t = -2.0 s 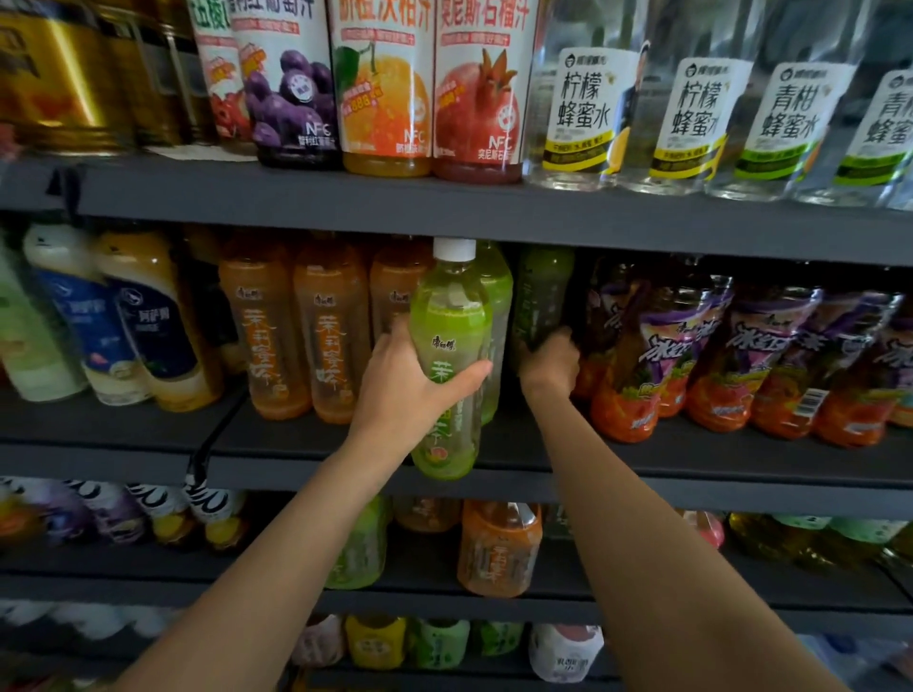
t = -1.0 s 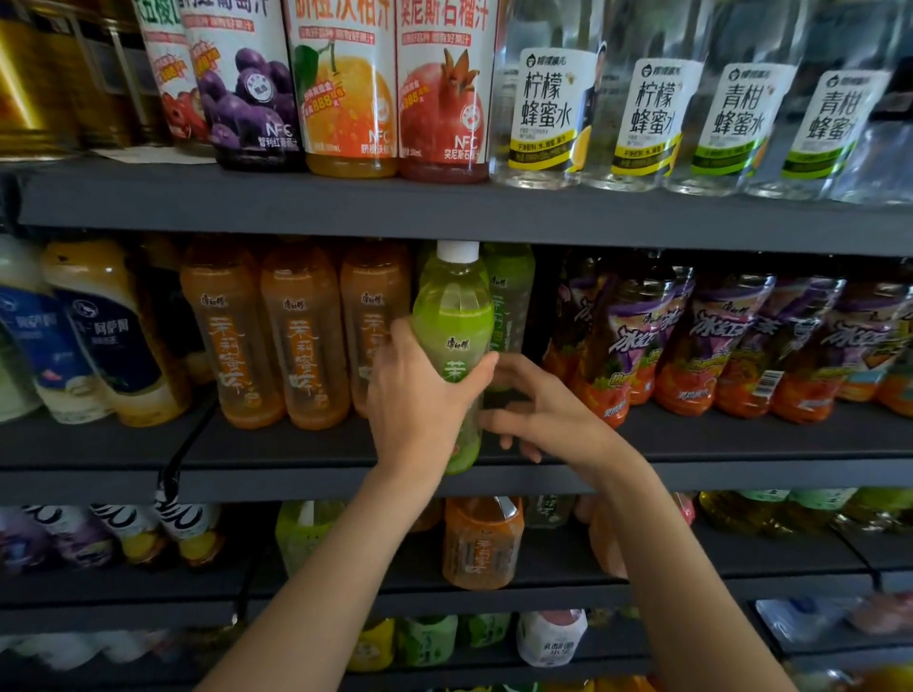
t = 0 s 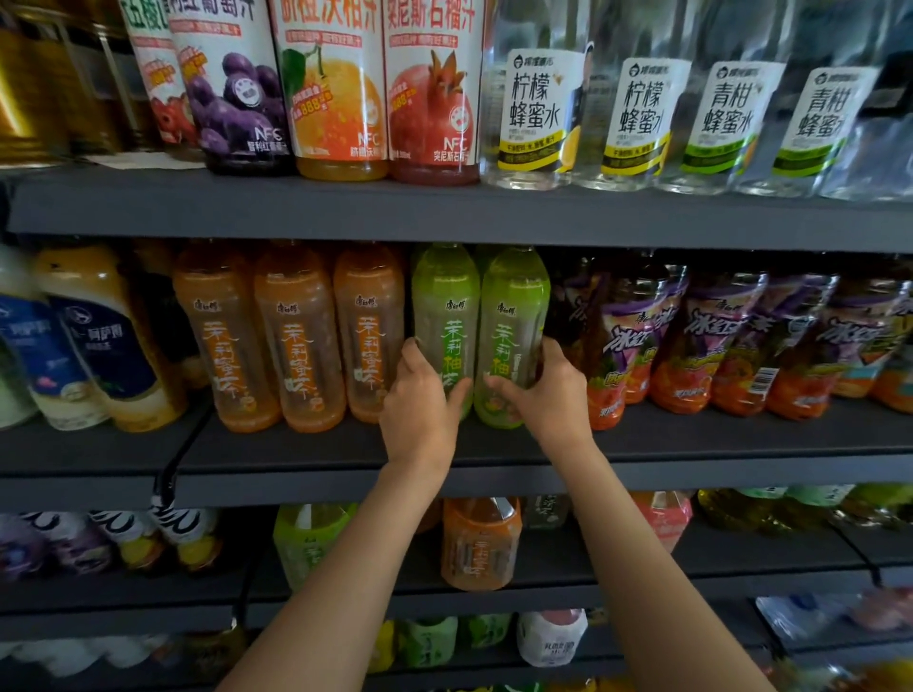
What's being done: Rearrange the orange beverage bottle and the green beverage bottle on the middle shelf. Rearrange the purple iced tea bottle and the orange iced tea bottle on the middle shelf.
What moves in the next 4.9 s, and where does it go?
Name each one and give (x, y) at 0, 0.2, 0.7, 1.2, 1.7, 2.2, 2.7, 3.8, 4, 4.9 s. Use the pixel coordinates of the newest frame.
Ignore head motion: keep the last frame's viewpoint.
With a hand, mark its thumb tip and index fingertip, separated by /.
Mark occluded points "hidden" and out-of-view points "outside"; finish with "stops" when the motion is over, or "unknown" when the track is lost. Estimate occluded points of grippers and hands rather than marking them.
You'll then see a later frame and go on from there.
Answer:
purple-label iced tea bottle: (618, 347) (618, 347) (618, 347) (620, 344) (595, 333) (635, 338) (657, 329) (814, 320) stops
purple-label iced tea bottle: (660, 321) (660, 321) (660, 321) (660, 321) (660, 321) (660, 322) (675, 340) (665, 347) (659, 359) (644, 362)
purple-label iced tea bottle: (706, 338) (706, 338) (706, 338) (706, 338) (706, 338) (706, 338) (706, 338) (706, 338) (706, 332) (638, 315)
left hand: (465, 371)/(407, 331) (464, 373)/(407, 336) (452, 392)/(406, 346) (515, 404)/(512, 363) (593, 387)/(542, 352) (593, 379)/(538, 347) (594, 369)/(550, 338) (666, 382)/(604, 356) (658, 393)/(610, 362) (653, 400)/(602, 359)
right hand: (486, 376)/(521, 345) (487, 372)/(514, 347) (487, 391)/(522, 362) (591, 379)/(640, 360) (578, 401)/(584, 376) (612, 356)/(647, 360) (622, 373)/(668, 373) (639, 414)/(655, 397) (700, 381)/(716, 371) (615, 355)/(640, 353)

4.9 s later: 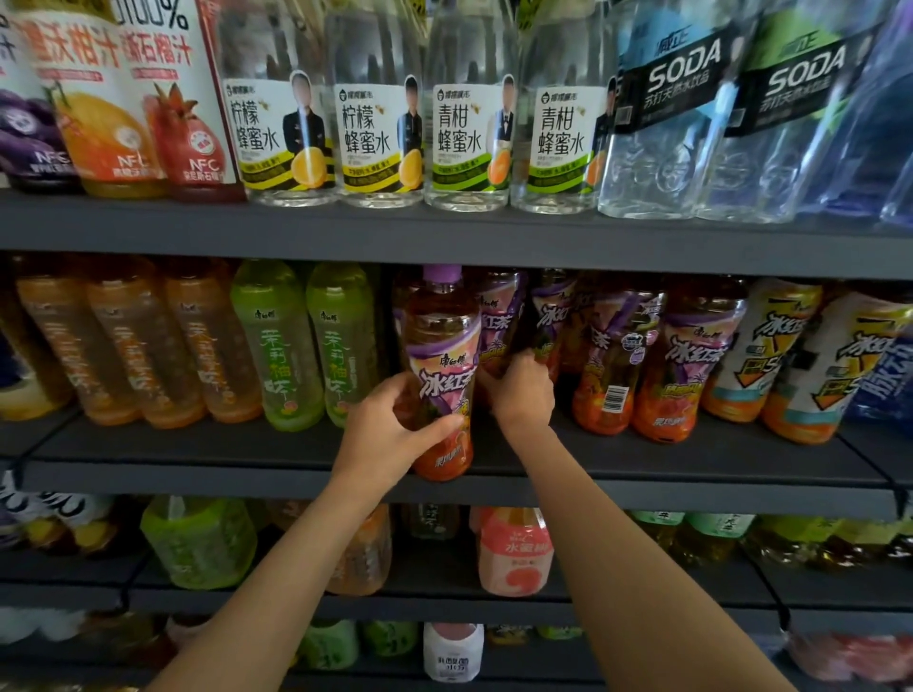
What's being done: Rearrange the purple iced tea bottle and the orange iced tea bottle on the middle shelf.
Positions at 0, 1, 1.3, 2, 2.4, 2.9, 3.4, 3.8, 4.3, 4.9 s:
purple-label iced tea bottle: (404, 317) (404, 317) (404, 317) (423, 348) stops
purple-label iced tea bottle: (442, 374) (491, 354) (493, 356) (506, 355) (495, 351) (494, 349) (494, 348) (495, 351) (512, 348) (512, 348)
purple-label iced tea bottle: (498, 328) (555, 333) (553, 334) (553, 334) (553, 334) (553, 334) hidden hidden hidden hidden
purple-label iced tea bottle: (618, 357) (618, 357) (618, 357) (618, 357) (618, 357) (619, 353) (571, 365) (562, 361) (579, 359) (588, 357)
left hand: (461, 413)/(429, 371) (505, 377)/(466, 348) (469, 404)/(446, 361) (443, 390)/(399, 358) (446, 392)/(402, 359) (496, 401)/(475, 364) (495, 398)/(459, 355) (491, 411)/(461, 360) (569, 413)/(514, 377) (568, 401)/(514, 369)
right hand: (474, 367)/(509, 367) (546, 379)/(565, 366) (521, 368)/(543, 356) (471, 385)/(516, 381) (465, 376)/(512, 374) (590, 384)/(639, 380) (553, 415)/(564, 401) (546, 409)/(549, 391) (659, 382)/(711, 367) (646, 396)/(679, 381)

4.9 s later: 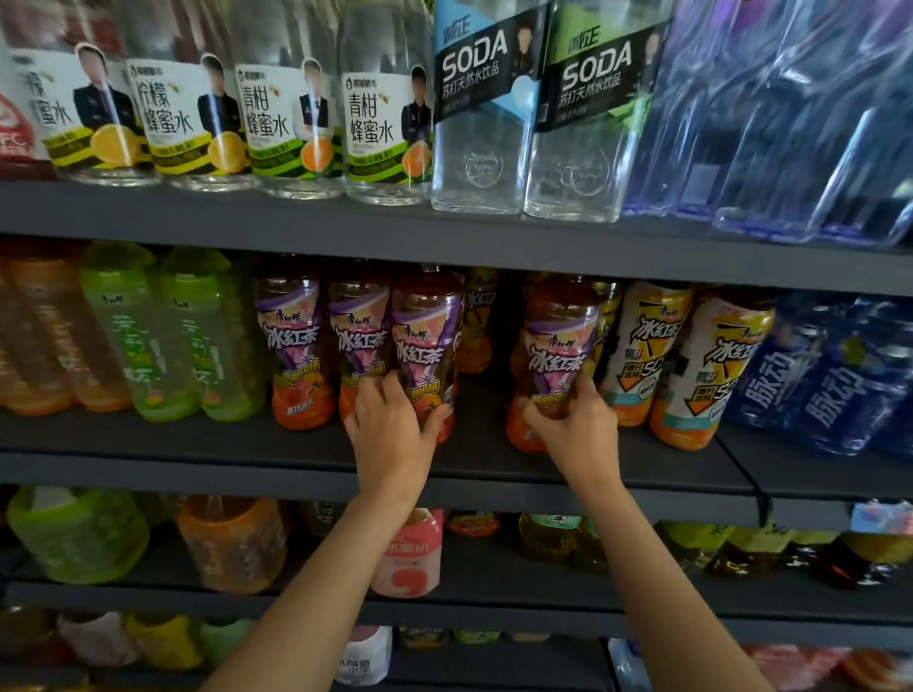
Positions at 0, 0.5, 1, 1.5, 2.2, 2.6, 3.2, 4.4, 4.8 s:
purple-label iced tea bottle: (553, 362) (494, 366) (461, 382) (437, 380) (462, 379) (498, 369) (521, 345) (484, 321) (478, 311)
orange-yellow iced tea bottle: (605, 314) (605, 314) (605, 314) (605, 314) (581, 362) (604, 365) stops
left hand: (439, 399)/(390, 365) (468, 407)/(437, 378) (493, 423)/(447, 391) (468, 425)/(426, 384) (497, 420)/(448, 388) (528, 398)/(478, 372) (443, 408)/(394, 368) stops
right hand: (520, 396)/(559, 383) (459, 410)/(501, 389) (508, 413)/(498, 390) (473, 339)/(487, 326) (557, 401)/(582, 399) (513, 441)/(544, 381) (501, 377)/(537, 359) (483, 362)/(500, 337) (481, 378)/(484, 328)

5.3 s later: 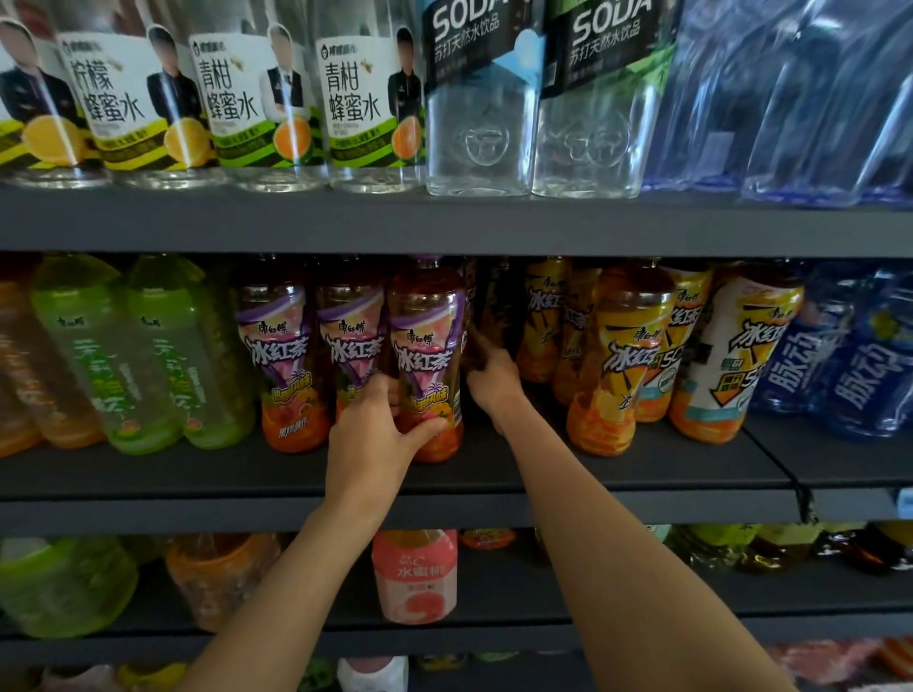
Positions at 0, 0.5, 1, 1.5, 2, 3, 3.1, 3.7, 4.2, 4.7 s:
orange-yellow iced tea bottle: (621, 360) (621, 360) (621, 360) (621, 360) (623, 356) (495, 372) stops
orange-yellow iced tea bottle: (578, 331) (578, 331) (578, 331) (578, 331) (578, 331) (595, 322) (594, 323) (547, 337) (530, 318) (530, 318)
orange-yellow iced tea bottle: (542, 317) (542, 317) (542, 317) (542, 317) (542, 317) (542, 317) (542, 317) (546, 313) (548, 309) (568, 333)
left hand: (443, 414)/(396, 376) (435, 420)/(404, 375) (422, 417)/(402, 365) (309, 391)/(254, 361) (480, 424)/(474, 380) (518, 416)/(472, 379) (513, 421)/(468, 385) (512, 424)/(464, 378) stops
right hand: (468, 370)/(469, 321) (464, 370)/(464, 343) (447, 400)/(456, 367) (417, 397)/(462, 373) (579, 405)/(645, 390) (566, 360)/(601, 367) (567, 358)/(600, 370) (514, 396)/(528, 389) (532, 351)/(558, 342) (568, 383)/(576, 361)

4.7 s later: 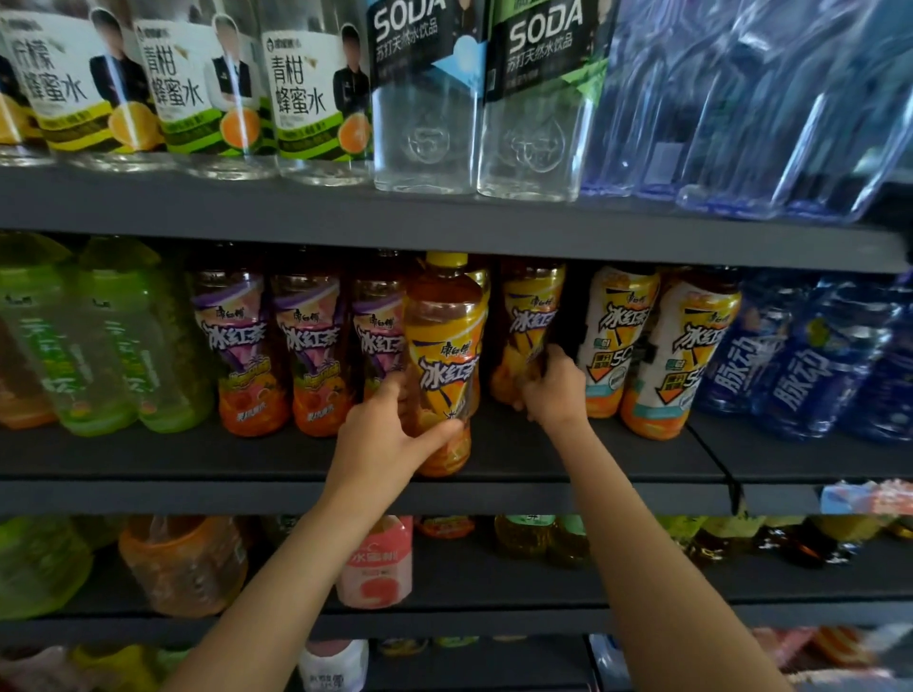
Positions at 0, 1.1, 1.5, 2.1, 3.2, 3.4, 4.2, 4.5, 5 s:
orange-yellow iced tea bottle: (442, 365) (442, 366) (439, 367) (439, 366) (482, 342) (483, 344) (496, 321) stops
orange-yellow iced tea bottle: (481, 307) (497, 318) (488, 317) (491, 323) hidden hidden hidden hidden hidden
orange-yellow iced tea bottle: (528, 331) (548, 330) (548, 330) (545, 324) (541, 332) (544, 329) (523, 374) (450, 368) (451, 364)
orange-yellow iced tea bottle: hidden hidden hidden hidden hidden hidden hidden (534, 309) (532, 285)
left hand: (463, 418)/(422, 370) (460, 418)/(418, 369) (460, 419)/(420, 369) (460, 419)/(421, 369) (493, 377)/(454, 344) (488, 406)/(449, 362) (559, 401)/(490, 338) (476, 398)/(424, 339) (476, 392)/(420, 326)
right hand: (526, 380)/(536, 358) (466, 377)/(498, 364) (487, 370)/(502, 356) (519, 362)/(555, 363) (580, 386)/(583, 370) (530, 350)/(555, 345) (486, 427)/(528, 401) (427, 431)/(463, 392) (512, 317)/(532, 317)

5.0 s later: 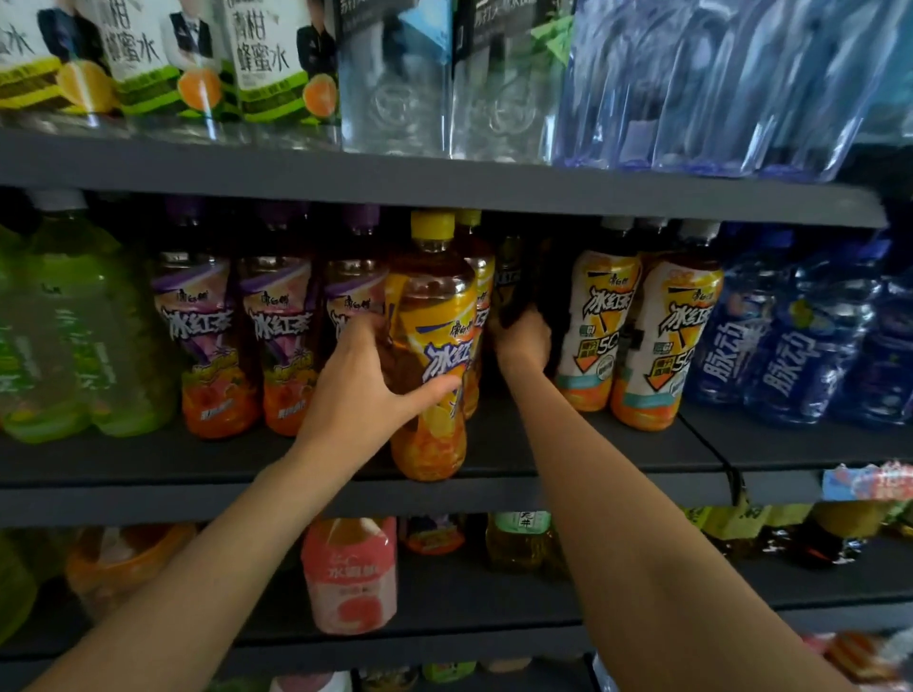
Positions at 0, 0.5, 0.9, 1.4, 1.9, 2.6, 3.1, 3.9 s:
orange-yellow iced tea bottle: (476, 293) (476, 293) (476, 293) (476, 293) (478, 313) (461, 320) (459, 325) (454, 331)
orange-yellow iced tea bottle: (429, 347) (432, 346) (432, 348) (525, 347) (536, 337) (523, 330) (527, 334) (523, 338)
orange-yellow iced tea bottle: (514, 278) (515, 290) (518, 308) hidden hidden hidden hidden hidden
left hand: (456, 374)/(397, 309) (455, 376)/(395, 317) (462, 375)/(402, 319) (544, 392)/(486, 343) (491, 394)/(454, 366) (477, 407)/(479, 358) (456, 421)/(478, 382) (466, 395)/(421, 372)
right hand: (494, 313)/(514, 313) (499, 326)/(523, 322) (498, 340)/(539, 335) (562, 393)/(550, 379) (510, 396)/(551, 370) (490, 385)/(543, 369) (486, 394)/(539, 374) (491, 406)/(533, 385)

